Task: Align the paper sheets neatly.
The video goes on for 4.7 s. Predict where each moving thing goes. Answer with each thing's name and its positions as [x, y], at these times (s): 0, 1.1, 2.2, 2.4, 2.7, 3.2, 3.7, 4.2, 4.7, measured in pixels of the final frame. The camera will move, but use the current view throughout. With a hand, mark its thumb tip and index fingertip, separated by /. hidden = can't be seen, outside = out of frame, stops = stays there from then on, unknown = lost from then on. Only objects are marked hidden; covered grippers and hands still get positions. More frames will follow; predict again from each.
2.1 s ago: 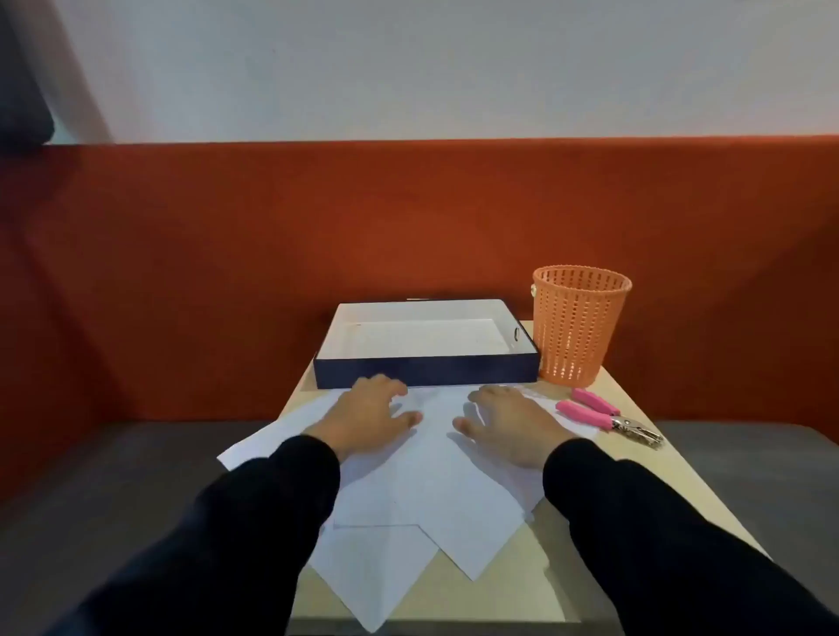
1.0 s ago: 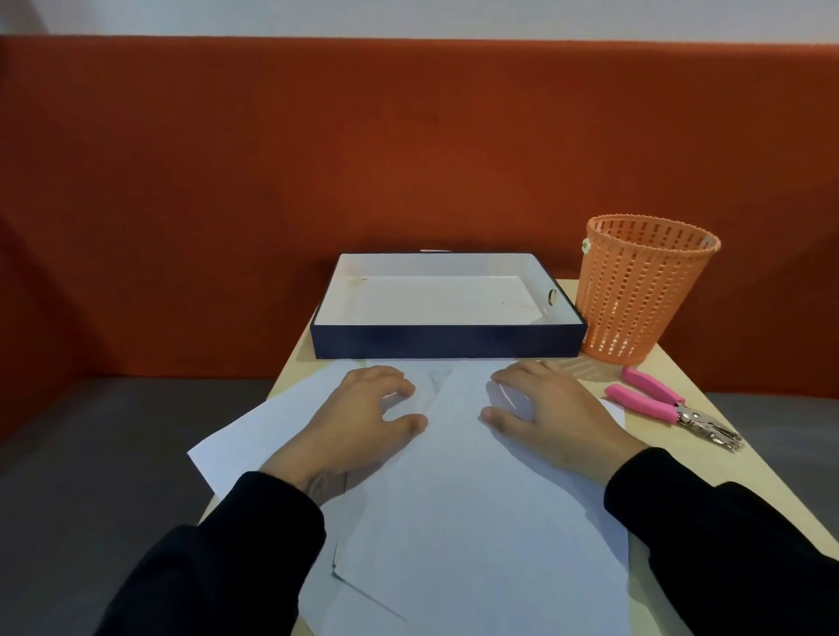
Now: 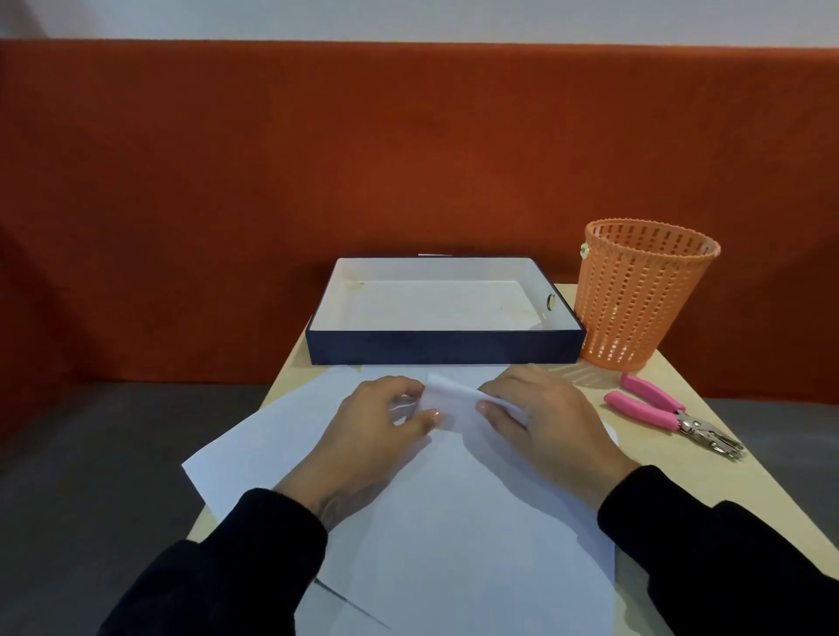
stack of white paper sheets: [465, 498] [451, 470] [466, 476] [469, 479] [457, 426] [453, 420] [448, 399] [394, 318] [365, 317]
single white paper sheet: [256, 452] [256, 452] [256, 452] [256, 452] [256, 452] [256, 452] [256, 452] [435, 525] [517, 323]
left hand: [439, 406]/[436, 397] [394, 381]/[400, 384] [392, 373]/[385, 362] [390, 376]/[386, 363] [392, 359]/[373, 341] [385, 365]/[393, 352] [386, 371]/[399, 363] [331, 331]/[339, 326] [311, 325]/[316, 315]
right hand: [484, 400]/[484, 405] [501, 400]/[493, 364] [489, 397]/[500, 383] [507, 393]/[496, 365] [534, 357]/[535, 316] [510, 377]/[503, 355] [534, 344]/[502, 345] [458, 435]/[466, 434] [566, 347]/[555, 351]

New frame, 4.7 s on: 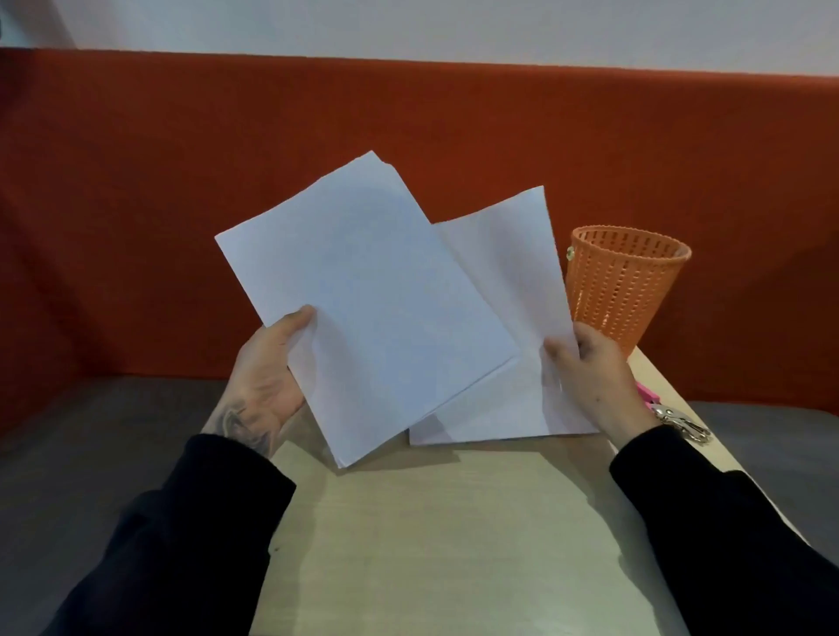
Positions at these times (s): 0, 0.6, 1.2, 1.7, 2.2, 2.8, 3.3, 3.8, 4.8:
stack of white paper sheets: [367, 308] [325, 332] [428, 365] [448, 268] [459, 282] [451, 281] [455, 273] [459, 305] [463, 246]
single white paper sheet: [505, 315] [563, 237] [448, 344] hidden hidden hidden hidden hidden hidden
left hand: [318, 313]/[323, 305] [288, 328]/[288, 319] [358, 312]/[373, 316] [402, 276]/[404, 259] [407, 259]/[399, 239] [380, 270]/[390, 253] [378, 209]/[358, 147] [358, 308]/[354, 311] [375, 293]/[348, 303]
right hand: [550, 339]/[541, 342] [594, 304]/[587, 296] [515, 342]/[503, 336] [507, 291]/[517, 252] [530, 281]/[526, 259] [530, 288]/[561, 239] [581, 217]/[567, 226] [571, 311]/[568, 303] [524, 333]/[516, 310]

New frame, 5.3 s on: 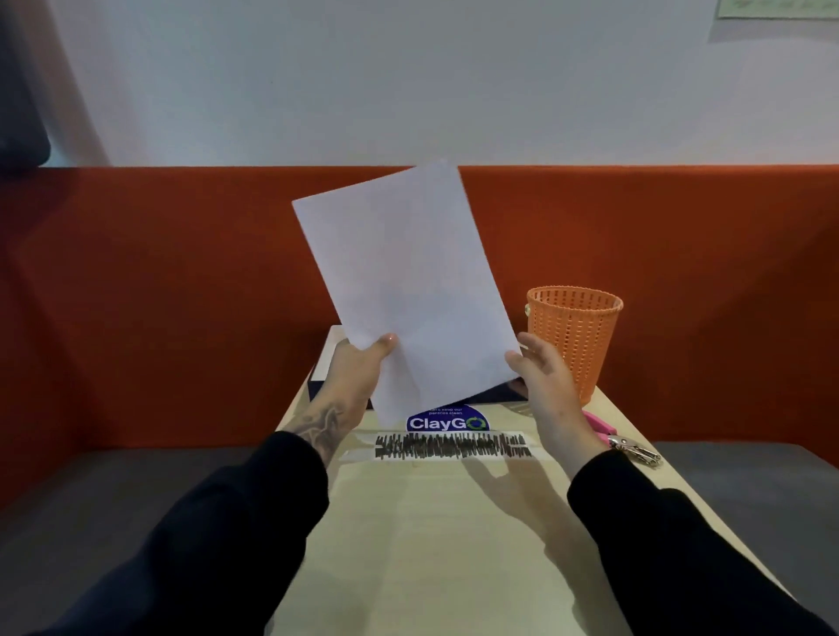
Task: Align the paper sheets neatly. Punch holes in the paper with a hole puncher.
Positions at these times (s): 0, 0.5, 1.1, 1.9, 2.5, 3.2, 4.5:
stack of white paper sheets: [409, 291] [438, 338] [397, 340] [378, 334] [360, 330] [369, 312] [372, 306]
pink-handled hole puncher: [611, 441] [611, 441] [547, 424] [516, 420] [511, 386] [466, 411] [452, 420]
left hand: [393, 335]/[389, 330] [400, 374]/[399, 372] [379, 374]/[381, 381] [371, 373]/[371, 376] [363, 368]/[364, 366] [380, 343]/[376, 341] [386, 342]/[384, 339]
right hand: [509, 354]/[517, 335] [492, 404]/[484, 384] [510, 448]/[493, 414] [491, 431]/[515, 411] [533, 398]/[506, 388] [470, 399]/[454, 435] [452, 408]/[453, 446]

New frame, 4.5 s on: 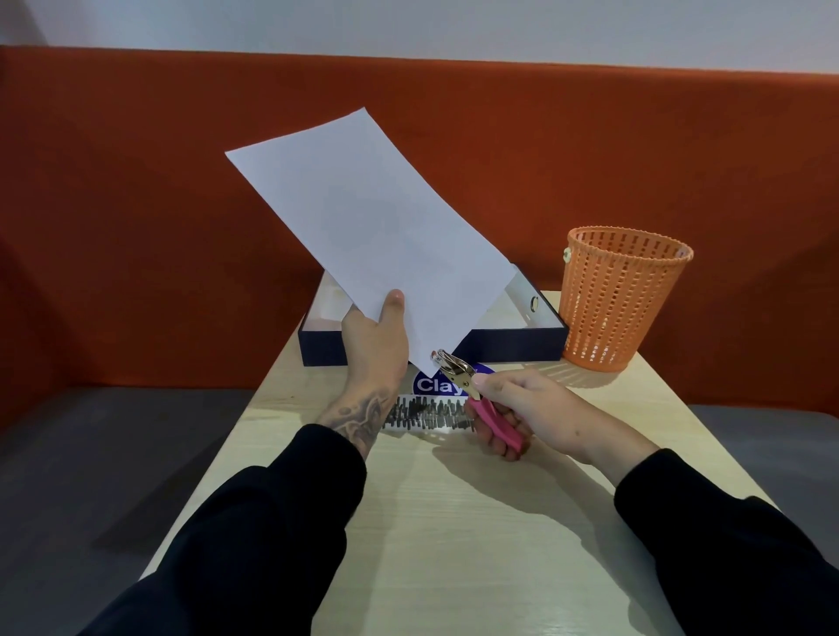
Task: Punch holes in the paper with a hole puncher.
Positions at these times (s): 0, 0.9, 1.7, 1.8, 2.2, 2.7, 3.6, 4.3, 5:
stack of white paper sheets: [375, 241] [392, 267] [405, 270] [403, 266] [381, 249] [397, 248] [395, 250] [417, 269] [428, 279]
pink-handled hole puncher: [477, 396] [479, 413] [484, 416] [484, 415] [498, 391] [519, 379] [516, 380] [517, 405] [515, 412]
left hand: [392, 288]/[390, 284] [400, 316]/[398, 315] [405, 319]/[403, 319] [405, 318]/[404, 318] [392, 301]/[392, 300] [401, 301]/[401, 303] [400, 304]/[402, 303] [407, 319]/[408, 318] [410, 325]/[413, 325]
right hand: [472, 374]/[471, 419] [466, 386]/[482, 440] [465, 389]/[484, 444] [466, 387]/[482, 443] [491, 366]/[494, 414] [513, 351]/[511, 398] [509, 353]/[512, 403] [502, 375]/[514, 428] [498, 382]/[514, 438]

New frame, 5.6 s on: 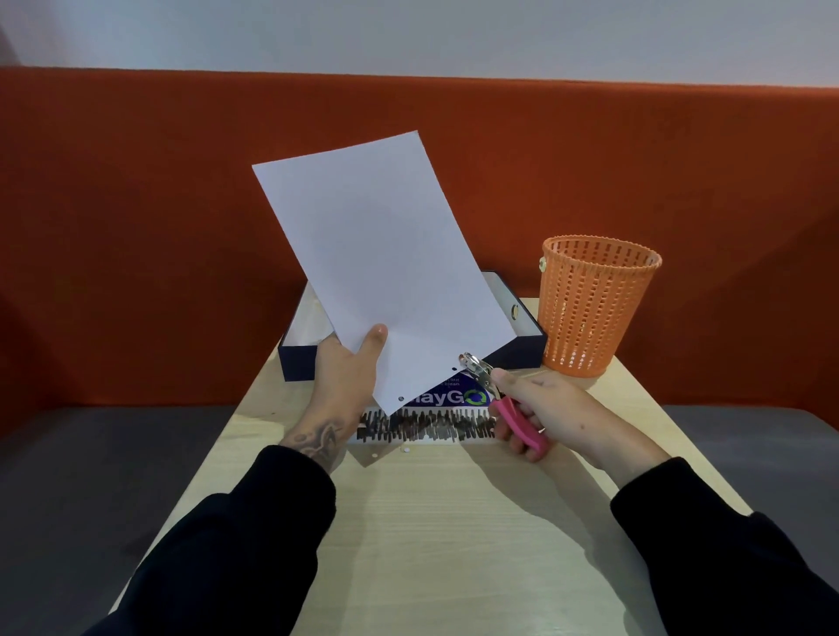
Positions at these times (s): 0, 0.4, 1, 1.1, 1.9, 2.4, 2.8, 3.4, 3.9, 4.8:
stack of white paper sheets: [385, 268] [367, 266] [328, 278] [325, 280] [327, 281] [329, 303] [336, 300] [354, 296] [350, 298] [322, 285]
pink-handled hole puncher: [498, 399] [510, 388] [494, 398] [495, 398] [499, 394] [477, 431] [474, 434] [468, 438] [472, 439] [563, 392]
left hand: [379, 322]/[381, 326] [362, 321]/[362, 318] [330, 337]/[334, 334] [326, 339]/[331, 335] [327, 338]/[331, 336] [304, 350]/[312, 350] [305, 351]/[313, 353] [309, 352]/[318, 355] [311, 351]/[319, 352] [305, 343]/[312, 344]
right hand: [489, 370]/[493, 417] [500, 360]/[498, 405] [484, 368]/[482, 413] [485, 368]/[484, 412] [490, 364]/[491, 413] [461, 391]/[477, 447] [458, 395]/[479, 451] [444, 404]/[480, 451] [449, 408]/[483, 450] [549, 403]/[577, 407]

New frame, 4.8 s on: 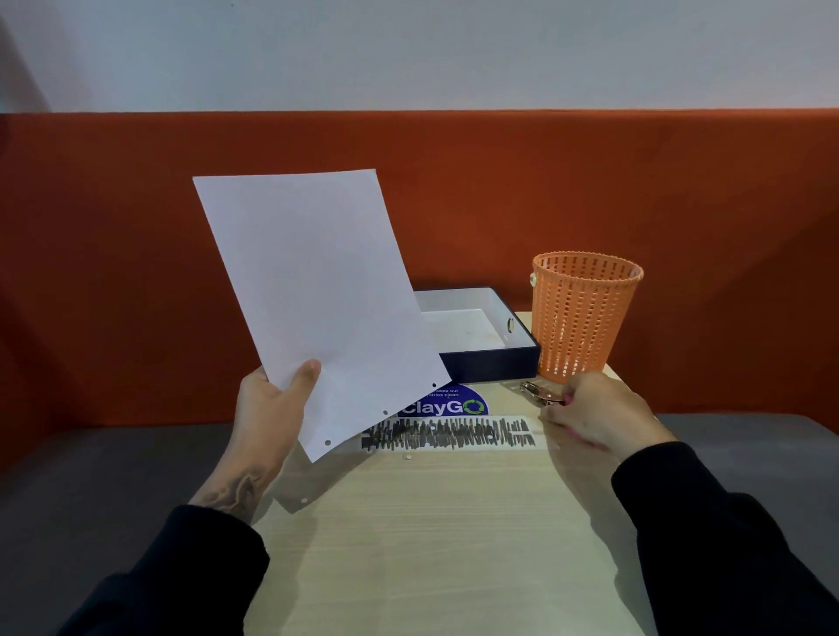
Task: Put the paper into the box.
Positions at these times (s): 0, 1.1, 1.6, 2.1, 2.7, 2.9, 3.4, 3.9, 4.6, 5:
stack of white paper sheets: [328, 304] [424, 295] [416, 362] [443, 328] [433, 339] [427, 324] [419, 310] [411, 303] [409, 331] [409, 332]
pink-handled hole puncher: [551, 397] [536, 384] [536, 384] [536, 384] [536, 384] [536, 384] [536, 384] [536, 384] hidden hidden
left hand: [313, 358]/[319, 358] [365, 343]/[373, 330] [349, 316]/[360, 316] [347, 325]/[339, 311] [356, 355]/[359, 343] [343, 345]/[346, 331] [330, 339]/[337, 312] [338, 304]/[342, 288] [356, 335]/[346, 343] [355, 340]/[340, 350]
right hand: [543, 410]/[569, 414] [474, 349]/[466, 328] [522, 300]/[555, 248] [541, 304]/[529, 302] [521, 333]/[516, 326] [514, 334]/[507, 322] [511, 338]/[498, 325] [492, 304]/[484, 289] [457, 337]/[474, 346] [455, 331]/[473, 345]

